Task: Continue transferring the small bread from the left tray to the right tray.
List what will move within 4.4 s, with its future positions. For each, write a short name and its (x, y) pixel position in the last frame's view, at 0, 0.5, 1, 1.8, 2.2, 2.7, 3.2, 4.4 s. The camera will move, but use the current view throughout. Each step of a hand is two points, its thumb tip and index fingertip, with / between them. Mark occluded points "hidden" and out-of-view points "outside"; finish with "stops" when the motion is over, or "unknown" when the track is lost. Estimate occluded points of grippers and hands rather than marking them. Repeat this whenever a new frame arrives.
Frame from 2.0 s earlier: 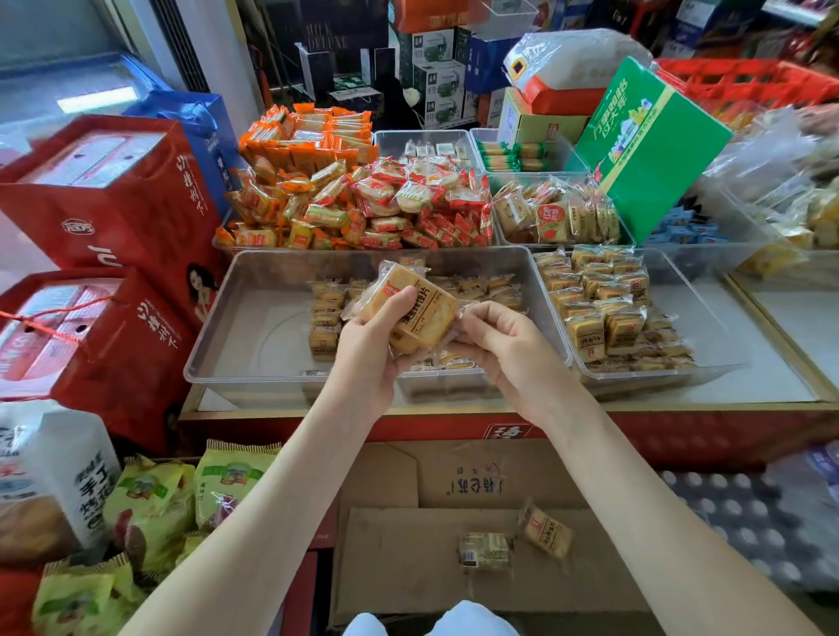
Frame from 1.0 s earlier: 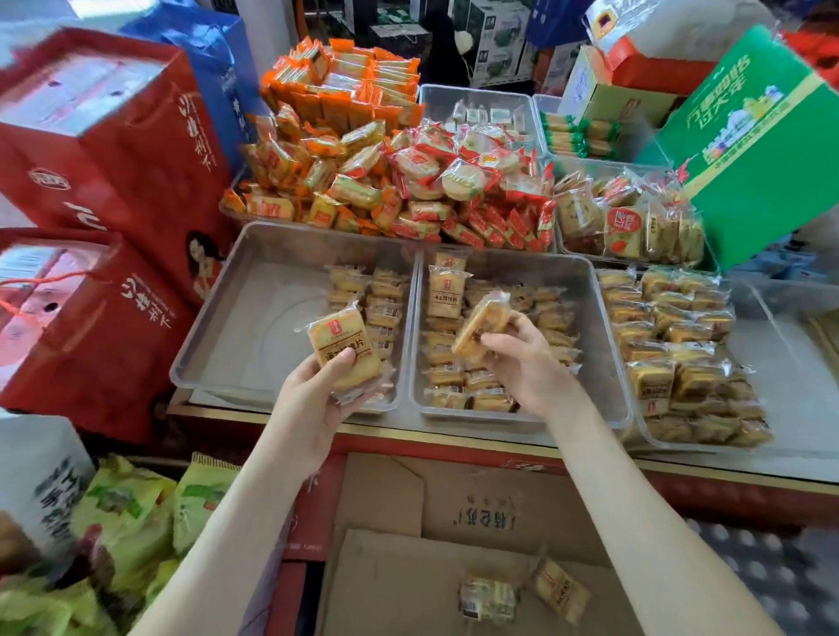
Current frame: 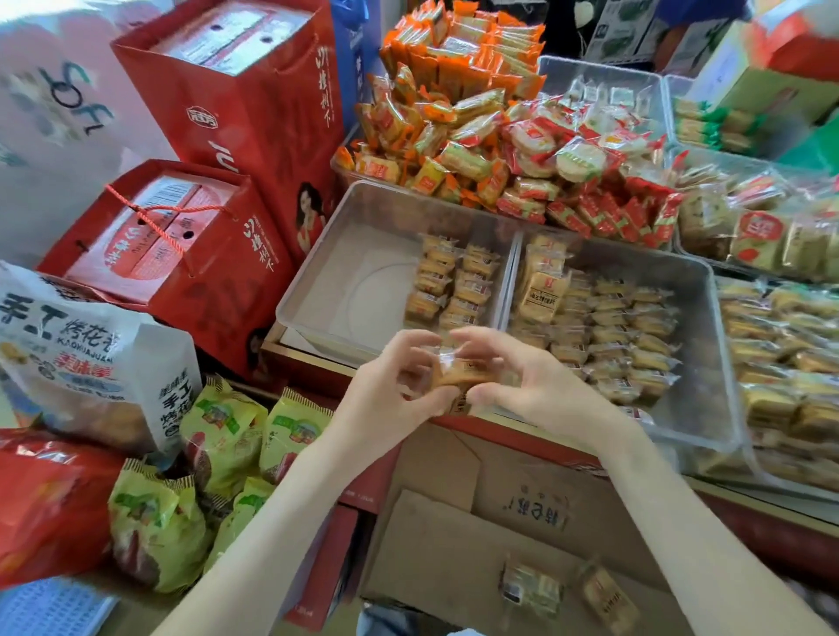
wrapped small bread slice: (461, 371) (483, 420) (446, 540) (445, 533) stops
wrapped small bread slice: (423, 307) (423, 307) (423, 307) (406, 347) (407, 314) (509, 305) (560, 320) (514, 340)
left hand: (452, 392)/(444, 343) (482, 442)/(472, 404) (379, 497)/(381, 476) (369, 338)/(366, 307) (368, 312)/(369, 295) (441, 304)/(457, 310) (488, 312)/(495, 316) (501, 344)/(506, 334)
right hand: (463, 396)/(447, 340) (490, 439)/(492, 399) (449, 533)/(449, 512) (396, 351)/(398, 340) (416, 308)/(411, 287) (568, 296)/(545, 289) (652, 316)/(649, 328) (516, 372)/(547, 301)

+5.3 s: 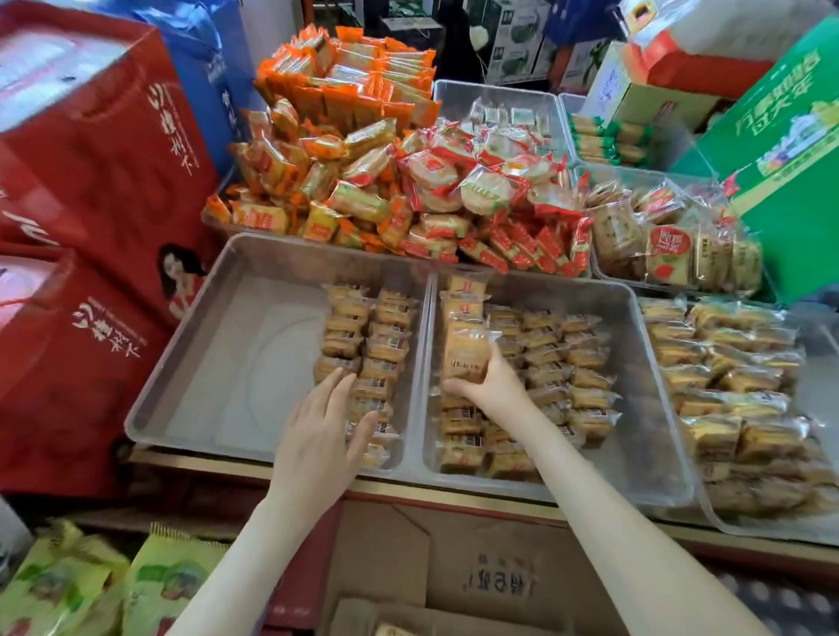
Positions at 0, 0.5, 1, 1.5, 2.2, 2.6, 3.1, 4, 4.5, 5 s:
wrapped small bread slice: (463, 311) (464, 329) (466, 327) (465, 316) stops
wrapped small bread slice: (337, 370) (337, 370) (337, 370) (337, 370) (337, 370) (337, 370) (326, 369) (321, 488) (535, 621) outside
wrapped small bread slice: (341, 345) (341, 345) (341, 345) (341, 345) (341, 345) (341, 345) (338, 341) (289, 428) (330, 489) (359, 578)
left hand: (375, 409)/(352, 380) (466, 370)/(449, 297) (460, 372)/(461, 283) (421, 352)/(389, 284) (393, 403)/(385, 365) (405, 417)/(393, 387) (250, 387)/(238, 372) (295, 529)/(317, 434) (354, 523)/(361, 488) outside/(412, 553)
right hand: (441, 385)/(470, 343) (435, 397)/(479, 309) (440, 388)/(483, 308) (424, 354)/(499, 272) (443, 395)/(456, 361) (469, 353)/(499, 305) (332, 371)/(329, 316) (359, 365)/(312, 371) (562, 524)/(527, 522) (486, 611)/outside

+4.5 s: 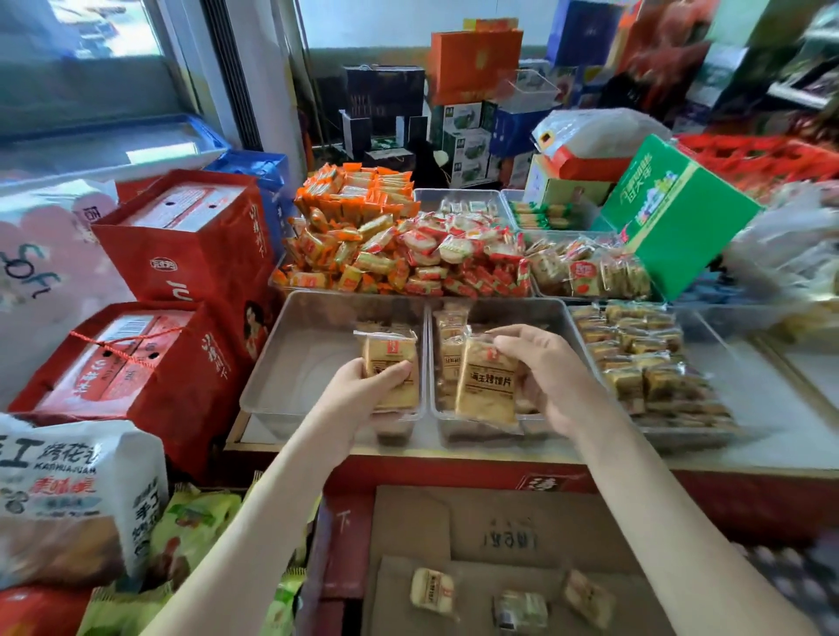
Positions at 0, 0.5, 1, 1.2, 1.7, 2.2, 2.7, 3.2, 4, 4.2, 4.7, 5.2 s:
wrapped small bread slice: (488, 380) (462, 399) (449, 406) (450, 404) (443, 373) (430, 340) (472, 351) (522, 354) (454, 359) stops
wrapped small bread slice: (391, 370) (412, 386) (400, 389) (401, 388) (386, 378) (390, 355) (427, 351) (386, 380) (391, 420) (408, 414) (443, 359) (447, 359)
left hand: (407, 364)/(406, 367) (477, 407)/(434, 383) (450, 422)/(407, 382) (449, 421)/(409, 383) (434, 387)/(409, 373) (434, 340)/(435, 344) (492, 388)/(441, 355) (390, 362)/(401, 362) (400, 413)/(393, 402) (416, 413)/(417, 398) (407, 361)/(415, 356) (407, 355)/(409, 360)
right hand: (494, 343)/(479, 342) (464, 358)/(466, 368) (457, 361)/(453, 366) (441, 362)/(436, 365) (462, 344)/(460, 339) (464, 375)/(458, 377) (458, 360)/(471, 341) (526, 332)/(494, 329) (437, 358)/(467, 330) (419, 380)/(410, 373) (478, 344)/(477, 344) (482, 342)/(488, 348)

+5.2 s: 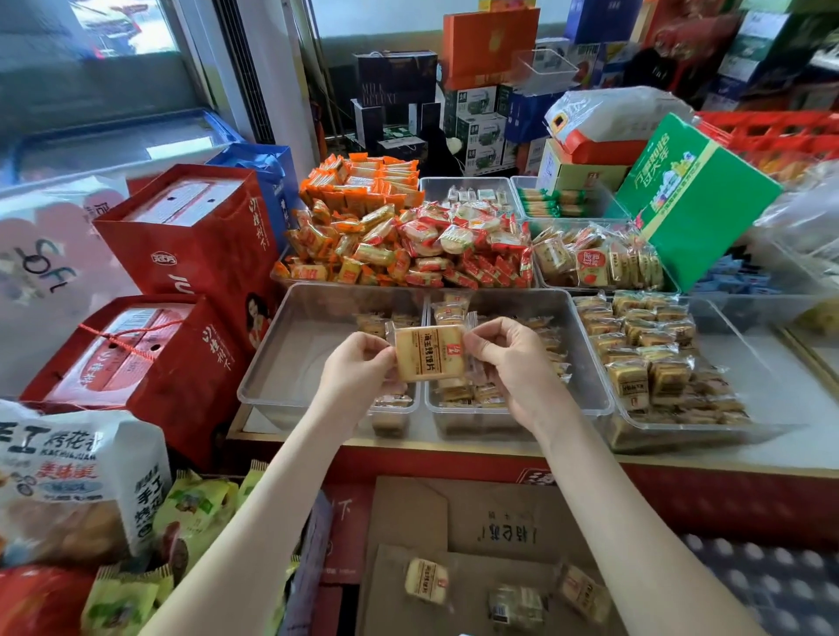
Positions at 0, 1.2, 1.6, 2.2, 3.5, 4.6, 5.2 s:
wrapped small bread slice: (430, 353) (428, 369) (472, 371) hidden (457, 386) stops
wrapped small bread slice: (368, 345) (368, 345) (368, 345) (368, 345) (398, 335) (412, 352) (458, 358)
wrapped small bread slice: (372, 331) (372, 331) (372, 331) (372, 331) hidden (381, 319) (432, 358)
left hand: (389, 348)/(391, 353) (405, 356)/(410, 342) (368, 374)/(365, 368) (307, 371)/(289, 368) (411, 357)/(399, 333) (412, 329)/(420, 338) (470, 387)/(435, 345)
right hand: (464, 336)/(470, 342) (459, 374)/(437, 347) (477, 373)/(474, 354) (376, 338)/(368, 301) (403, 323)/(391, 310) (434, 361)/(442, 348) (438, 343)/(447, 335)

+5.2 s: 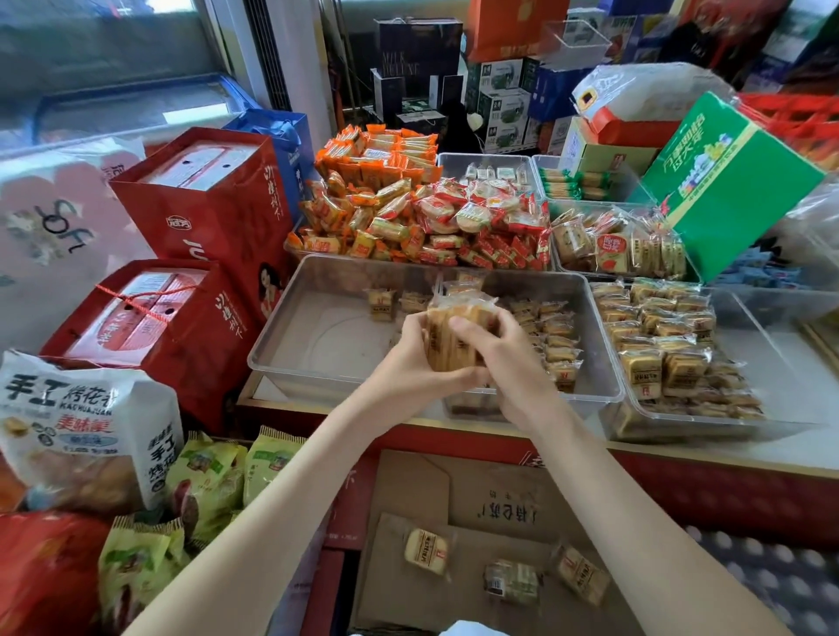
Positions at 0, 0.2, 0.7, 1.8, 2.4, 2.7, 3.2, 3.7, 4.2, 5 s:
wrapped small bread slice: (469, 336) (481, 343) (498, 347) (502, 329) (515, 294) (497, 290) stops
wrapped small bread slice: (442, 336) (435, 337) (435, 351) (422, 340) (409, 329) (412, 343) (466, 335) (460, 292) (464, 290) (432, 307)
left hand: (480, 364)/(447, 320) (426, 334)/(424, 324) (431, 351)/(450, 349) (428, 331)/(436, 331) (417, 317)/(413, 314) (421, 332)/(414, 324) (476, 319)/(462, 315) (425, 297)/(425, 298) (417, 286)/(410, 282) (413, 309)/(418, 296)
right hand: (450, 318)/(459, 312) (475, 320)/(461, 322) (512, 316)/(464, 322) (517, 304)/(481, 324) (496, 289)/(529, 288) (489, 296)/(512, 286) (484, 291)/(475, 297) (505, 263)/(490, 271) (526, 268)/(507, 274) (474, 297)/(460, 293)

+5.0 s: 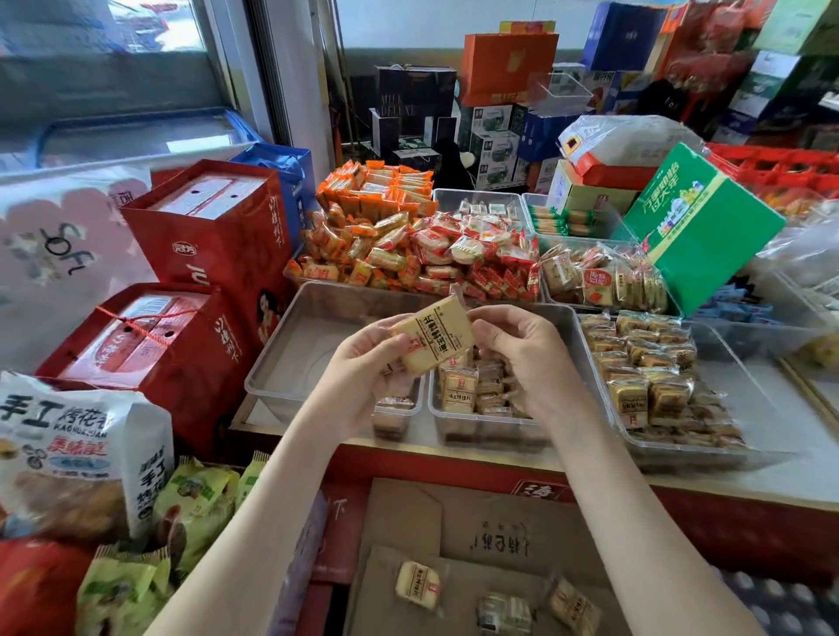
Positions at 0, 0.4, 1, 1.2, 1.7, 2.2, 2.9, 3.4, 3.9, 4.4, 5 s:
wrapped small bread slice: (431, 334) (442, 363) (497, 333) (491, 325) stops
wrapped small bread slice: (377, 326) (377, 326) (377, 326) (377, 326) (370, 335) (354, 322) (451, 348) (449, 349) (474, 353) (508, 346) (479, 326)
left hand: (415, 337)/(419, 325) (418, 361)/(427, 341) (371, 357)/(369, 345) (305, 359)/(290, 346) (296, 355)/(285, 337) (328, 325)/(335, 321) (409, 335)/(408, 342) (438, 347)/(447, 340) (470, 343)/(469, 341) (475, 340)/(480, 350) (324, 365)/(311, 365)
right hand: (472, 326)/(459, 322) (468, 338)/(462, 310) (492, 333)/(501, 323) (487, 313)/(503, 289) (373, 332)/(369, 323) (361, 307)/(373, 303) (487, 332)/(483, 337) (488, 340)/(482, 320) (509, 347)/(503, 337) (502, 351)/(509, 336) (383, 377)/(372, 340)

